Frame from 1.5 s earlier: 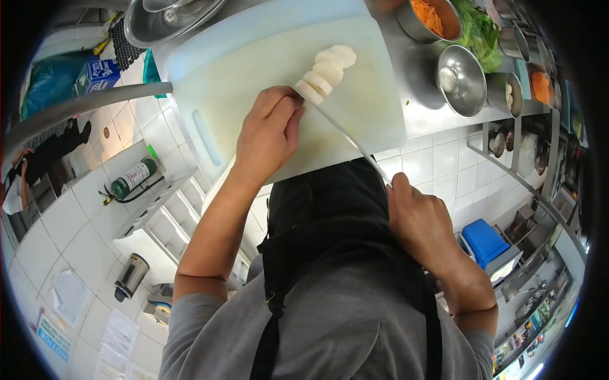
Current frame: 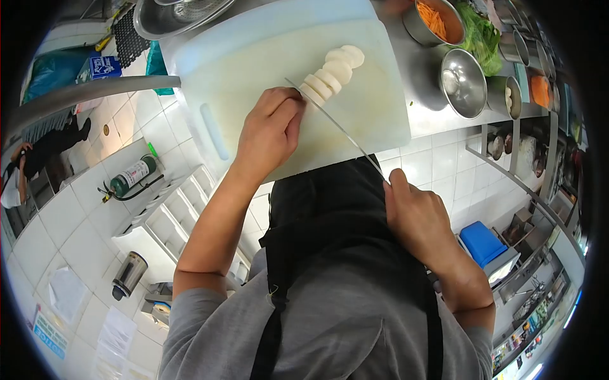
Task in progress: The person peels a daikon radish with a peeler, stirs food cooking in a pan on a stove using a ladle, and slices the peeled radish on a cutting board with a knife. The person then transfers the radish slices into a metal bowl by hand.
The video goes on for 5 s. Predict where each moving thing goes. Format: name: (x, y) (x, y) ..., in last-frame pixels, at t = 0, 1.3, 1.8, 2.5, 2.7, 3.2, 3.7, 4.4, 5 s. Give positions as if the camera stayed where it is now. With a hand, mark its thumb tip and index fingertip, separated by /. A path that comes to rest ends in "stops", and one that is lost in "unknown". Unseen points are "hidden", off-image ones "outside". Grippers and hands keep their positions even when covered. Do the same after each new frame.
steel cleaver knife: (344, 133) (320, 112) (323, 123) (284, 88) (293, 97) (323, 140) (291, 107) (321, 150) (254, 92)
peeled white daikon radish: (231, 167) (296, 105) (293, 106) (292, 112) (287, 111) (286, 115) (282, 115) (281, 123) (276, 117)
left hand: (298, 111)/(300, 107) (290, 117)/(292, 116) (286, 116)/(289, 114) (285, 115)/(284, 113) (283, 123)/(280, 121) (282, 123)/(277, 123) (278, 125)/(277, 124) (276, 131)/(276, 129) (274, 132)/(273, 130)
right hand: (390, 189)/(398, 190) (372, 166)/(380, 165) (373, 181)/(379, 179) (333, 133)/(336, 129) (343, 147)/(351, 146) (367, 195)/(375, 193) (336, 156)/(342, 151) (366, 209)/(377, 207) (304, 138)/(310, 134)

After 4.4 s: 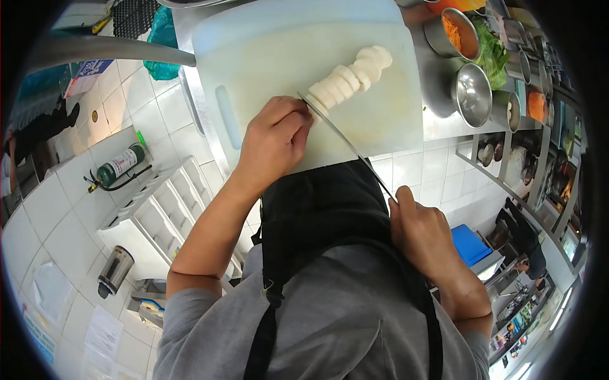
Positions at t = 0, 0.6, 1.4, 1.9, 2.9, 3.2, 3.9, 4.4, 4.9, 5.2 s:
steel cleaver knife: (350, 145) (282, 78) (337, 96) (365, 142) (350, 140) (352, 143) (311, 101) (345, 146) (300, 107) (331, 136)
peeled white daikon radish: (313, 114) (308, 107) (311, 135) (310, 134) (309, 135) (311, 134) (310, 135) (309, 138) (309, 140) (303, 143)
left hand: (305, 121)/(308, 119) (303, 122)/(305, 120) (317, 145)/(293, 142) (318, 144)/(295, 150) (314, 148)/(295, 143) (314, 147)/(295, 139) (314, 149)/(295, 137) (312, 157)/(295, 143) (309, 158)/(293, 144) (299, 165)/(285, 152)
right hand: (392, 207)/(403, 205) (332, 131)/(338, 128) (382, 146)/(387, 140) (407, 195)/(415, 191) (394, 190)/(403, 188) (398, 196)/(408, 197) (355, 147)/(365, 146) (392, 203)/(402, 202) (346, 151)/(356, 150) (378, 187)/(389, 186)

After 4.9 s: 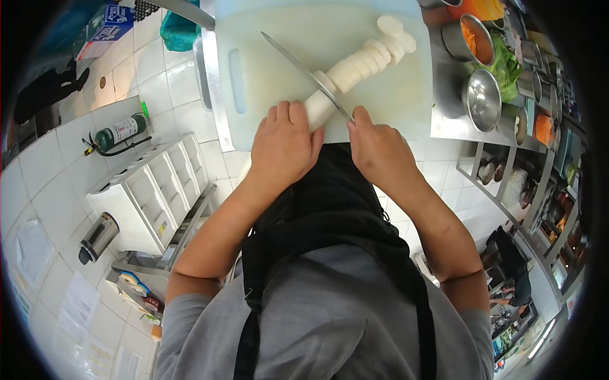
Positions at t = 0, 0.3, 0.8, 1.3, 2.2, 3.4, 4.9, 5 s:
steel cleaver knife: (311, 77) (339, 106) (349, 137) (324, 106) (344, 145) (322, 78) (346, 123) (342, 119)
peeled white daikon radish: (315, 111) (309, 114) (308, 115) (310, 116) (304, 121) (307, 112) (302, 118) (302, 117)
left hand: (313, 130)/(298, 113) (302, 137)/(289, 120) (299, 139)/(290, 123) (298, 138)/(290, 121) (298, 137)/(286, 121) (309, 134)/(286, 116) (307, 139)/(281, 126) (306, 139)/(281, 127)
right hand: (352, 127)/(363, 127) (382, 165)/(394, 166) (393, 203)/(403, 203) (367, 162)/(375, 161) (388, 204)/(397, 204) (364, 127)/(373, 126) (386, 181)/(398, 182) (382, 177)/(394, 177)

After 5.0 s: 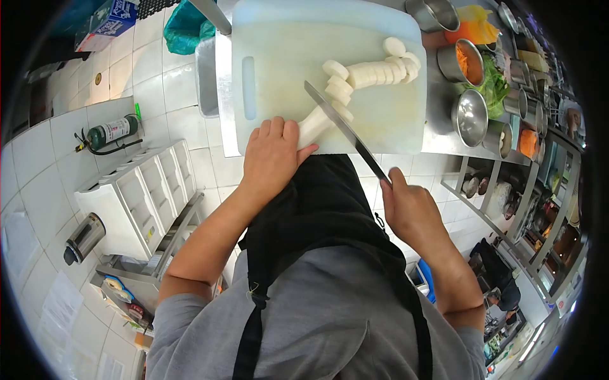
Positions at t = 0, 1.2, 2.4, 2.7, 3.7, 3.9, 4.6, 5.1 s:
steel cleaver knife: (348, 131) (340, 141) (353, 132) (311, 89) (325, 111) (304, 93) (337, 136) (296, 95)
peeled white daikon radish: (310, 127) (308, 129) (311, 115) (309, 115) (304, 117) (304, 118) (299, 121) (297, 122)
left hand: (312, 148)/(289, 135) (312, 151)/(290, 133) (311, 134)/(292, 122) (311, 136)/(292, 121) (305, 135)/(288, 124) (306, 136)/(287, 124) (298, 140)/(281, 133) (297, 140)/(280, 133)
right hand: (383, 185)/(393, 185) (375, 194)/(386, 195) (389, 189)/(400, 189) (348, 136)/(358, 137) (357, 161)/(368, 160) (338, 138)/(348, 138) (373, 192)/(384, 191) (331, 141)/(342, 141)

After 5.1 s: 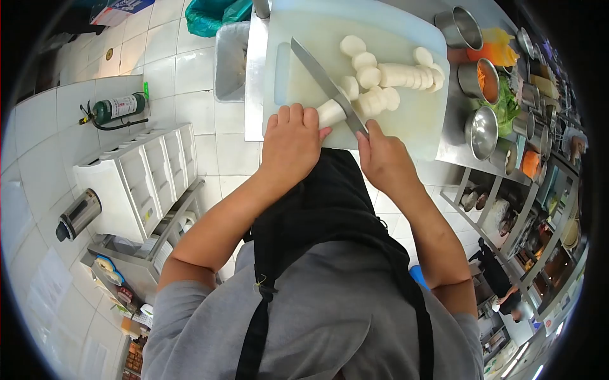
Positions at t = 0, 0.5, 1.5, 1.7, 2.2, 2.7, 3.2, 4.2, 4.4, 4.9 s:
steel cleaver knife: (330, 87) (361, 135) (351, 101) (357, 118) (357, 128) (344, 104) (346, 125) (346, 126) (325, 103) (342, 127)
peeled white daikon radish: (327, 114) (323, 115) (323, 111) (323, 111) (322, 111) (321, 112) (320, 113) (319, 110) (317, 112) (309, 121)
left hand: (325, 132)/(310, 122) (323, 132)/(308, 126) (325, 128)/(306, 120) (322, 129)/(305, 123) (320, 127)/(307, 122) (321, 128)/(304, 124) (319, 129)/(304, 124) (318, 123)/(304, 120) (318, 125)/(305, 120) (312, 135)/(299, 120)
right hand: (360, 137)/(369, 138) (391, 191)/(401, 192) (383, 155)/(392, 154) (390, 176)/(399, 178) (386, 182)/(395, 182) (376, 158)/(387, 157) (378, 179)/(388, 178) (378, 180)/(389, 180) (356, 153)/(366, 153) (379, 181)/(390, 180)

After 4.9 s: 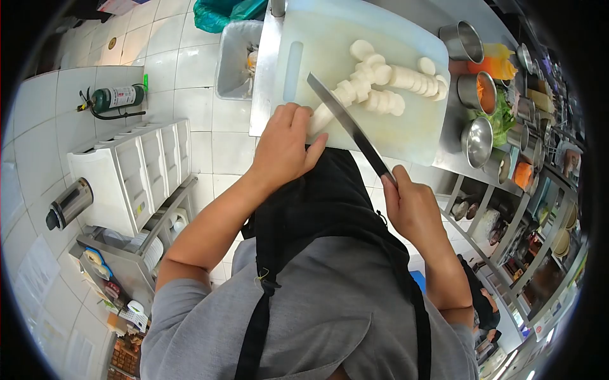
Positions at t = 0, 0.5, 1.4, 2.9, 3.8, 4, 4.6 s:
steel cleaver knife: (350, 126) (334, 117) (342, 145) (331, 148) (341, 137) (409, 126) (446, 160)
peeled white daikon radish: (319, 119) (319, 119) (310, 128) (304, 138) (309, 132) (302, 131) hidden
left hand: (321, 133)/(309, 117) (320, 128)/(319, 112) (313, 130)/(307, 121) (312, 139)/(307, 132) (314, 137)/(304, 128) (308, 135)/(297, 123) (202, 37)/(197, 37)
right hand: (384, 180)/(394, 179) (365, 167)/(374, 166) (383, 194)/(393, 193) (381, 191)/(385, 186) (382, 174)/(387, 171) (429, 180)/(435, 180) (436, 182)/(430, 185)

